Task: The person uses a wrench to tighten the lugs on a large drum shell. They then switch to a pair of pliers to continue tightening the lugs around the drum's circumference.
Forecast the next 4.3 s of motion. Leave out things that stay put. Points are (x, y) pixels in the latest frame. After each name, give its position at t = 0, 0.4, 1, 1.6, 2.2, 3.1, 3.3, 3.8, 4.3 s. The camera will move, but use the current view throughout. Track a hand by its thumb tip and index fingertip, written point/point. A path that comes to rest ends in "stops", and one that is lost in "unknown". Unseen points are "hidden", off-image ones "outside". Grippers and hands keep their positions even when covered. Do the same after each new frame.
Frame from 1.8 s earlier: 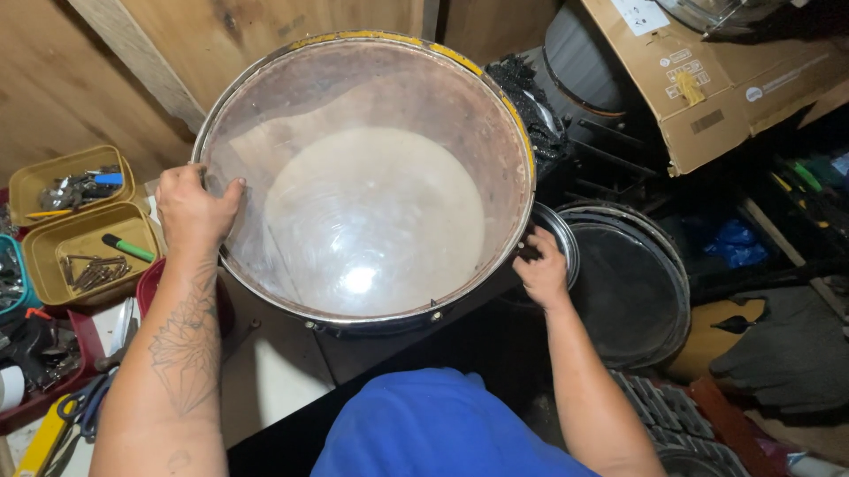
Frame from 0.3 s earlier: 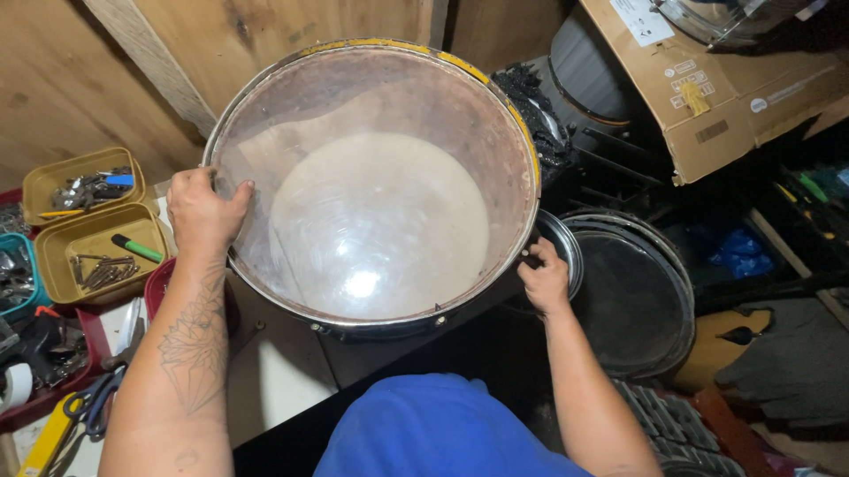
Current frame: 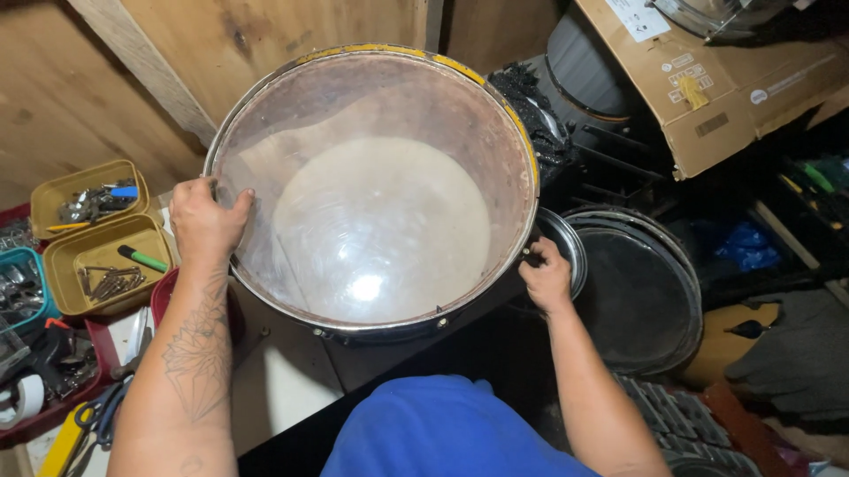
large drum with clear head: (371, 192) (371, 192) (367, 192) (370, 190) (350, 204) (355, 209) (349, 217) (382, 198) (393, 186)
left hand: (249, 195)/(213, 183) (247, 193)/(212, 180) (245, 191)/(211, 179) (239, 187)/(208, 177) (198, 189)/(188, 174) (199, 199)/(177, 179) (180, 196)/(166, 214) (216, 157)/(217, 151) (267, 260)/(231, 243)
right hand: (520, 262)/(529, 248) (518, 262)/(527, 249) (518, 258)/(525, 246) (530, 209)/(530, 238) (539, 220)/(540, 212) (521, 206)/(517, 195) (522, 228)/(515, 215) (543, 241)/(544, 232) (555, 241)/(548, 230)

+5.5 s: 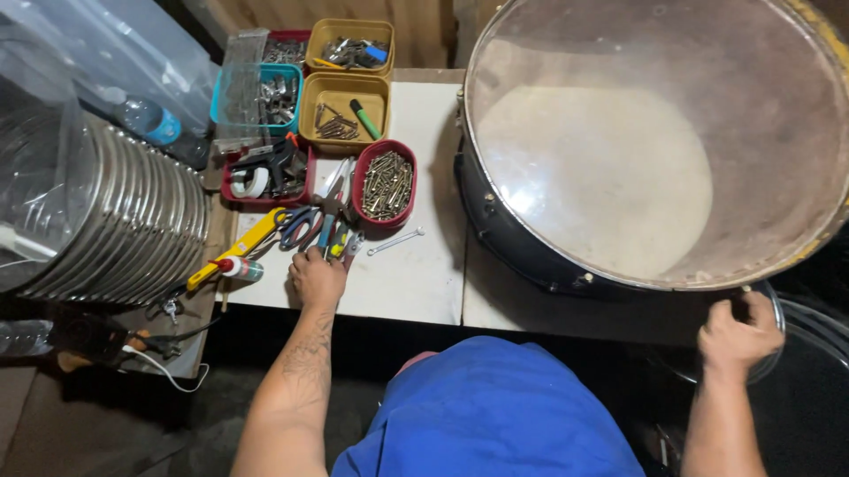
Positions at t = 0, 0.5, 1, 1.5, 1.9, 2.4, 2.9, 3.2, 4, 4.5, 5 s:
large drum with clear head: (653, 143) (635, 140) (642, 147) (643, 149) (648, 152) (603, 140) (629, 145) (617, 141) (610, 138) (607, 132) (618, 131)
red-handled screwdriver: hidden hidden (336, 238) (336, 238) (335, 243) (315, 236) (607, 345) (645, 319) (667, 311) (653, 301) (652, 318)
hammer with blue and black handle: (326, 231) (326, 243) (295, 237) (297, 225) (300, 235) stops
left hand: (333, 261)/(318, 252) (327, 274)/(313, 266) (301, 269)/(288, 260) (317, 247)/(320, 245) (327, 266)/(328, 275) (293, 269)/(307, 266) (544, 334)/(549, 332) (580, 325)/(585, 344) (639, 343)/(626, 313) (623, 327)/(618, 301) (619, 352)/(603, 334)
right hand: (730, 299)/(742, 289) (727, 295)/(738, 284) (738, 305)/(745, 291) (736, 309)/(747, 296) (725, 308)/(737, 296) (715, 296)/(715, 285) (729, 304)/(730, 299) (721, 297)/(722, 292) (714, 293)/(718, 290) (700, 288)/(708, 285) (709, 290)/(711, 284)

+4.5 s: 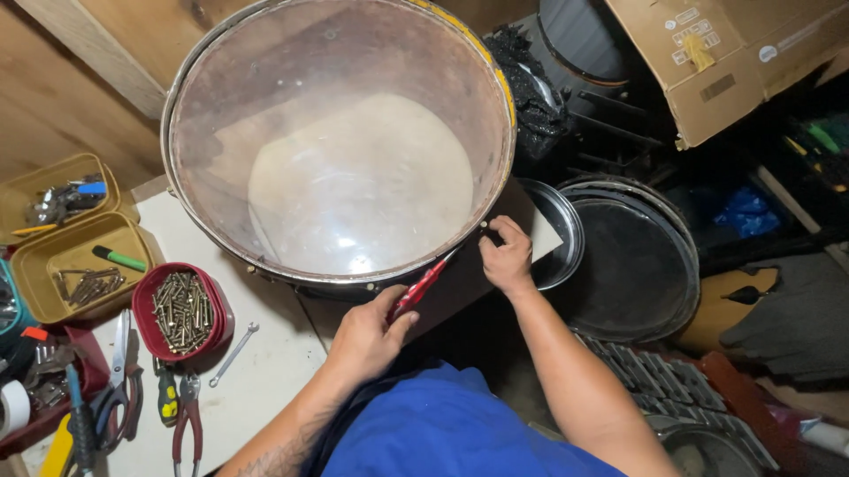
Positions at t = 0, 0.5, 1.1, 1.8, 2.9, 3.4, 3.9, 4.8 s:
red-handled screwdriver: (427, 280) (436, 293) (424, 284) (415, 275) (425, 289) (441, 289) (458, 247) hidden
left hand: (414, 316)/(407, 292) (426, 338)/(411, 328) (408, 328)/(397, 311) (392, 314)/(377, 301) (410, 330)/(402, 300) (438, 342)/(423, 293) (443, 282)/(447, 264) (551, 191)/(548, 203)

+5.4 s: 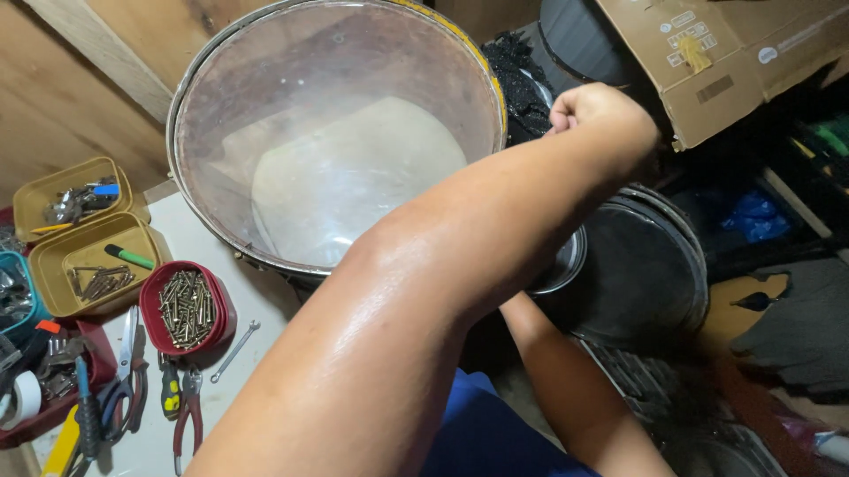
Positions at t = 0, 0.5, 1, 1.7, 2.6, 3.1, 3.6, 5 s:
large drum with clear head: (336, 143) (329, 147) (333, 144) (334, 145) (333, 145) (331, 144) (334, 144) (326, 163)
red-handled screwdriver: hidden hidden (398, 303) (413, 293) (488, 264) (442, 233) (397, 275) (221, 273)
left hand: (599, 160)/(572, 168) (547, 128)/(546, 121) (382, 336)/(377, 316) (403, 321)/(396, 303) (444, 242)/(441, 241) (413, 253)/(399, 238) (382, 308)/(380, 276) (267, 278)/(244, 293)
right hand: (477, 242)/(483, 246) (466, 240)/(468, 238) (463, 241)/(463, 244) (460, 243)/(464, 239) (458, 245)/(465, 240) (459, 244)/(466, 235) (463, 241)/(467, 240) (444, 240)/(459, 265)

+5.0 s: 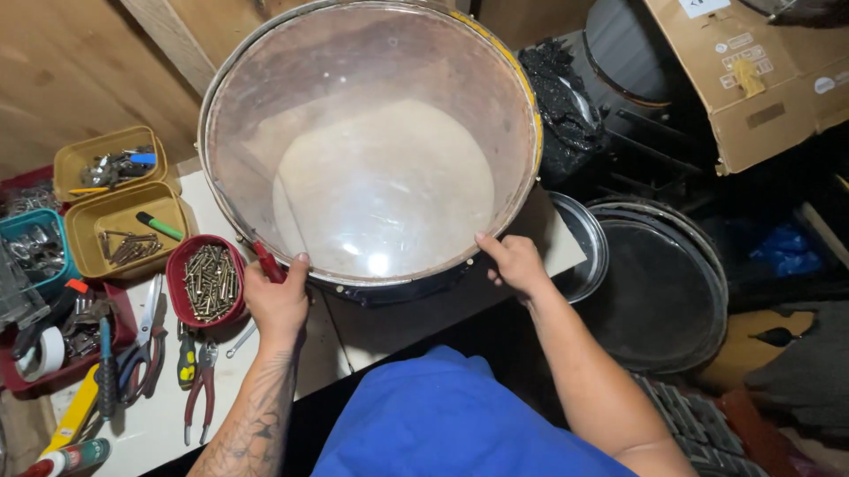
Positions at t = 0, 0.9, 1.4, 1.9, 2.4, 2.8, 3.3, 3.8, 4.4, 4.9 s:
red-handled screwdriver: (259, 246) (260, 244) (282, 245) (441, 295) (461, 276) (468, 271) (469, 261) stops
left hand: (302, 256)/(277, 269) (301, 254)/(277, 266) (294, 263)/(272, 263) (437, 318)/(428, 321) (423, 287)/(424, 281) (427, 279)/(429, 276) (425, 271)/(424, 275) stops
right hand: (476, 237)/(488, 263) (471, 270)/(478, 270) (472, 269)/(477, 273) (470, 270)/(477, 269) (466, 269)/(473, 272) (465, 265)/(478, 269) (471, 270)/(474, 269) stops

